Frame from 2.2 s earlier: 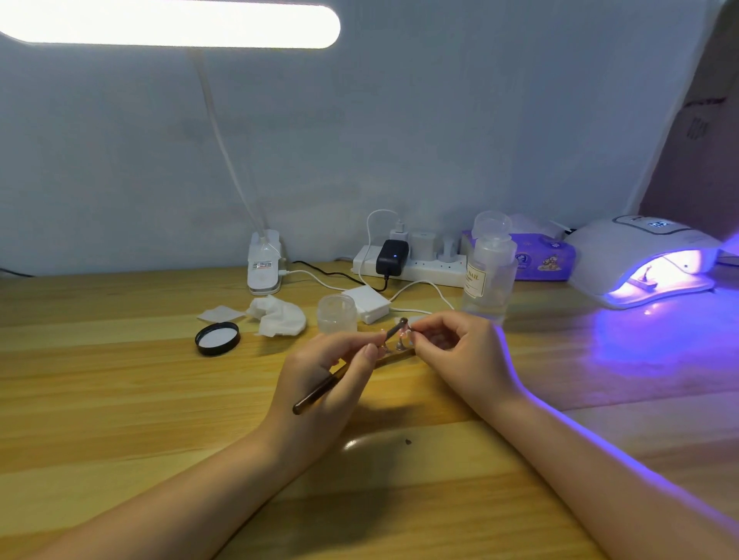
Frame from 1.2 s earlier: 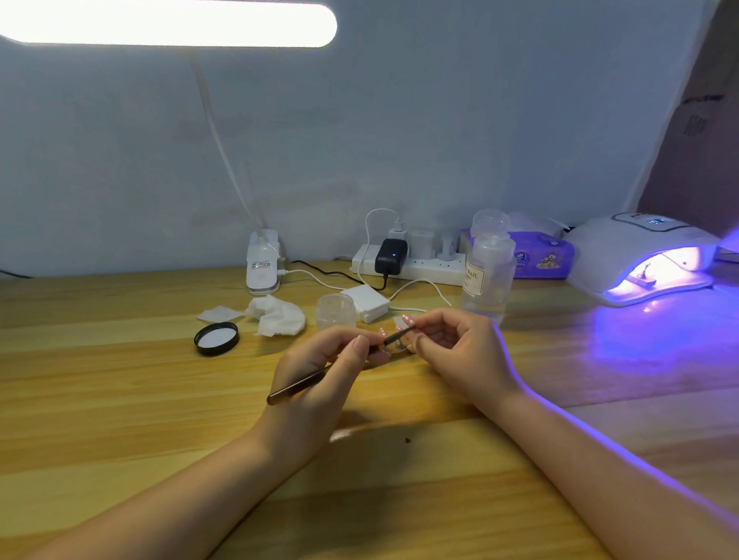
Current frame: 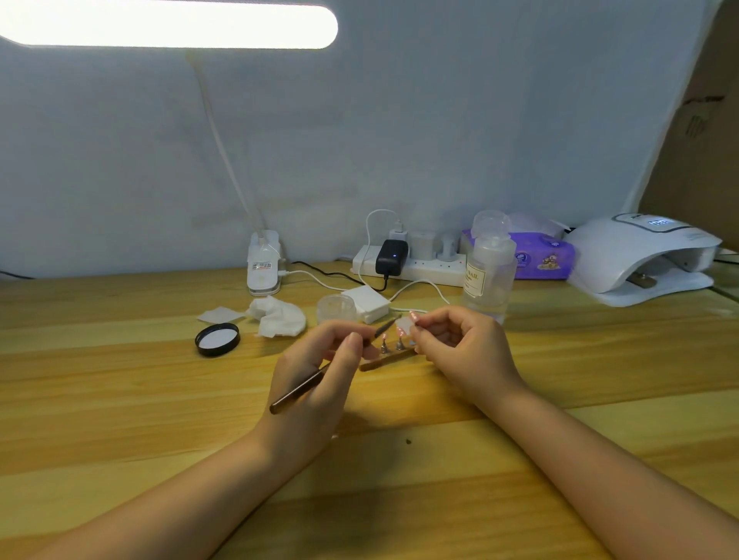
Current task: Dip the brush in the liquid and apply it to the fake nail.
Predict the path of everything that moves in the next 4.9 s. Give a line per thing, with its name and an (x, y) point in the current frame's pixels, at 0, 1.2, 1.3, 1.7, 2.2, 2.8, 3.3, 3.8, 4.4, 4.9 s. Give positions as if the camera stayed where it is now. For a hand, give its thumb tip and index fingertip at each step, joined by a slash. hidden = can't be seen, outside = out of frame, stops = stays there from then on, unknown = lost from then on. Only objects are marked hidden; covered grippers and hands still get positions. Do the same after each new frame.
brown nail brush: (329, 367) (334, 356) (333, 356) (335, 355) (296, 314) (312, 271) (321, 275) (318, 279) (322, 321) (350, 361)
pink fake nail on metal peg: (415, 319) (432, 321) (432, 321) (432, 321) (432, 321) (432, 321) (432, 321) (432, 321) (432, 321) hidden
left hand: (363, 339)/(379, 331) (362, 335)/(369, 321) (362, 334)/(369, 321) (365, 336)/(372, 322) (326, 296)/(335, 294) (331, 267)/(332, 283) (333, 267)/(334, 283) (329, 268)/(329, 286) (353, 301)/(359, 297) (386, 341)/(387, 325)
right hand: (411, 330)/(412, 323) (415, 332)/(417, 329) (415, 333)/(417, 332) (409, 333)/(413, 333) (412, 337)/(416, 346) (414, 332)/(410, 331) (412, 331)/(410, 335) (413, 331)/(410, 334) (418, 335)/(414, 340) (411, 330)/(408, 322)

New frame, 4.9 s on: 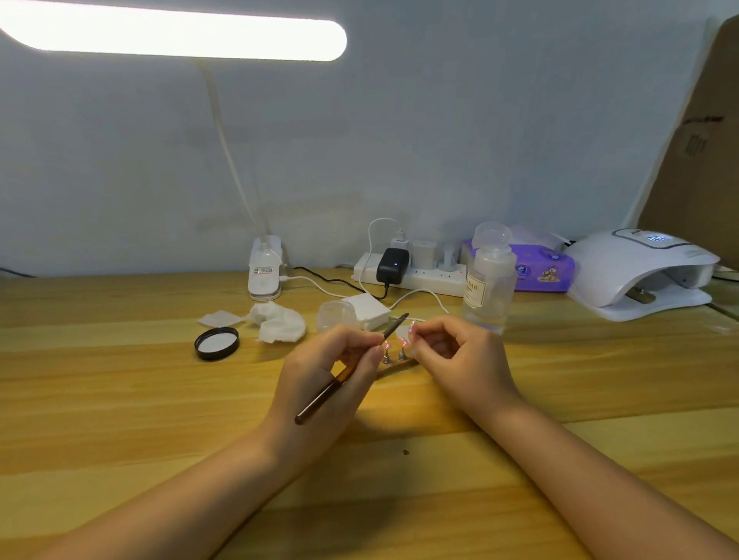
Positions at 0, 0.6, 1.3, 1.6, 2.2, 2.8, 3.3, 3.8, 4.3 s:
brown nail brush: (350, 369) (344, 380) (350, 367) (344, 375) (352, 373) (349, 367) (345, 365) (332, 365) (337, 366)
left hand: (386, 351)/(387, 335) (377, 355)/(382, 357) (385, 351)/(388, 332) (379, 350)/(388, 345) (383, 353)/(389, 330) (379, 349)/(386, 327) (378, 345)/(384, 327) (361, 341)/(371, 329) (366, 344)/(376, 335)

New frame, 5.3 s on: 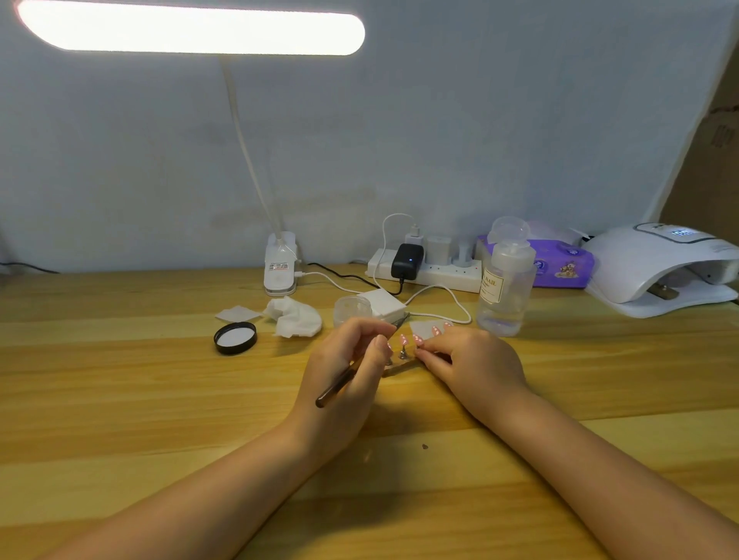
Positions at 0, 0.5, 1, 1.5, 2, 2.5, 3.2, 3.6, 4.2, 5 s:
brown nail brush: (357, 365) (295, 282) (339, 268) (341, 282) (330, 266) (337, 321) (365, 371) (363, 369) (354, 376) (360, 368)
left hand: (388, 341)/(400, 331) (326, 276)/(338, 279) (351, 271)/(348, 284) (351, 289)/(349, 293) (341, 262)/(341, 276) (366, 309)/(372, 308) (398, 351)/(405, 342) (399, 348)/(405, 337) (388, 355)/(398, 355) (396, 349)/(405, 340)

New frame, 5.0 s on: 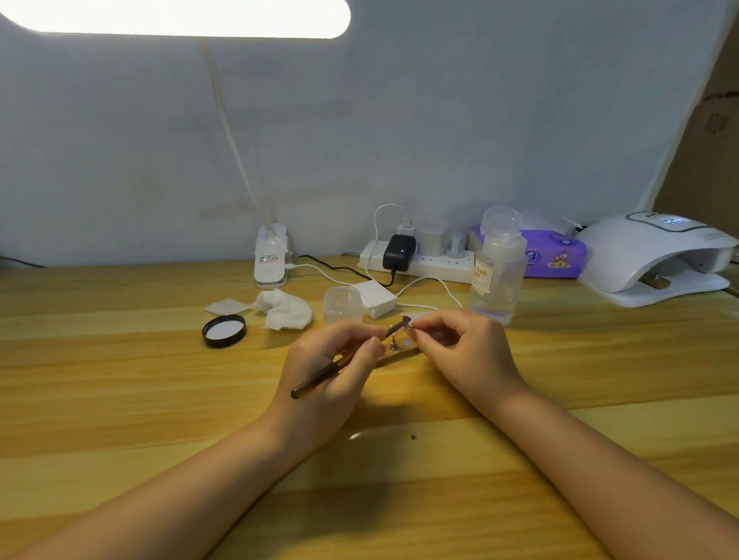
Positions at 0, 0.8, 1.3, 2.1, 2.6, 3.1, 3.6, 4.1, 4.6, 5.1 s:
left hand: (383, 340)/(393, 331) (376, 334)/(384, 329) (370, 335)/(382, 337) (372, 336)/(383, 335) (375, 336)/(386, 332) (369, 335)/(383, 330) (375, 342)/(390, 337) (386, 348)/(396, 336) stops

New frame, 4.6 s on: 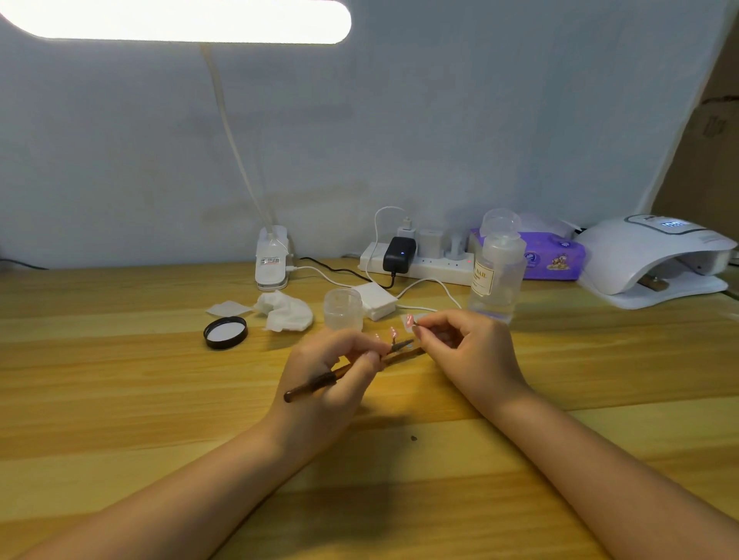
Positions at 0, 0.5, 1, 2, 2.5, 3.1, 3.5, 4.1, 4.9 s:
brown nail brush: (345, 369) (347, 369) (339, 365) (335, 352) (339, 362) (338, 357) (332, 351) (354, 366) (343, 357)
left hand: (381, 352)/(396, 347) (381, 352)/(392, 346) (372, 343)/(388, 340) (362, 333)/(378, 326) (374, 340)/(384, 336) (368, 337)/(382, 327) (362, 328)/(371, 313) (385, 347)/(396, 327) (377, 336)/(385, 325)

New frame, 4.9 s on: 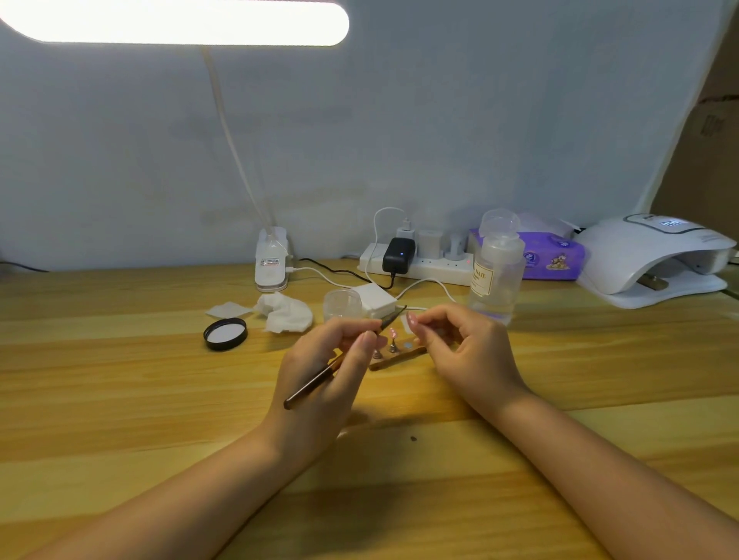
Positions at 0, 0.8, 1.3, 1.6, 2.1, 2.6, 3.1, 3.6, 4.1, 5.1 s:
pink fake nail on metal peg: (412, 322) (413, 320) (434, 300) (418, 313) (411, 320) stops
left hand: (376, 336)/(384, 325) (367, 336)/(378, 323) (361, 335)/(375, 327) (372, 337)/(379, 323) (373, 341)/(387, 331) (374, 340)/(385, 327) (368, 338)/(384, 330) (372, 347)/(386, 342) (362, 335)/(375, 324) (370, 343)/(385, 331)
right hand: (414, 326)/(409, 318) (411, 328)/(408, 321) (430, 309)/(431, 304) (421, 321)/(416, 311) (416, 327)/(411, 317) stops

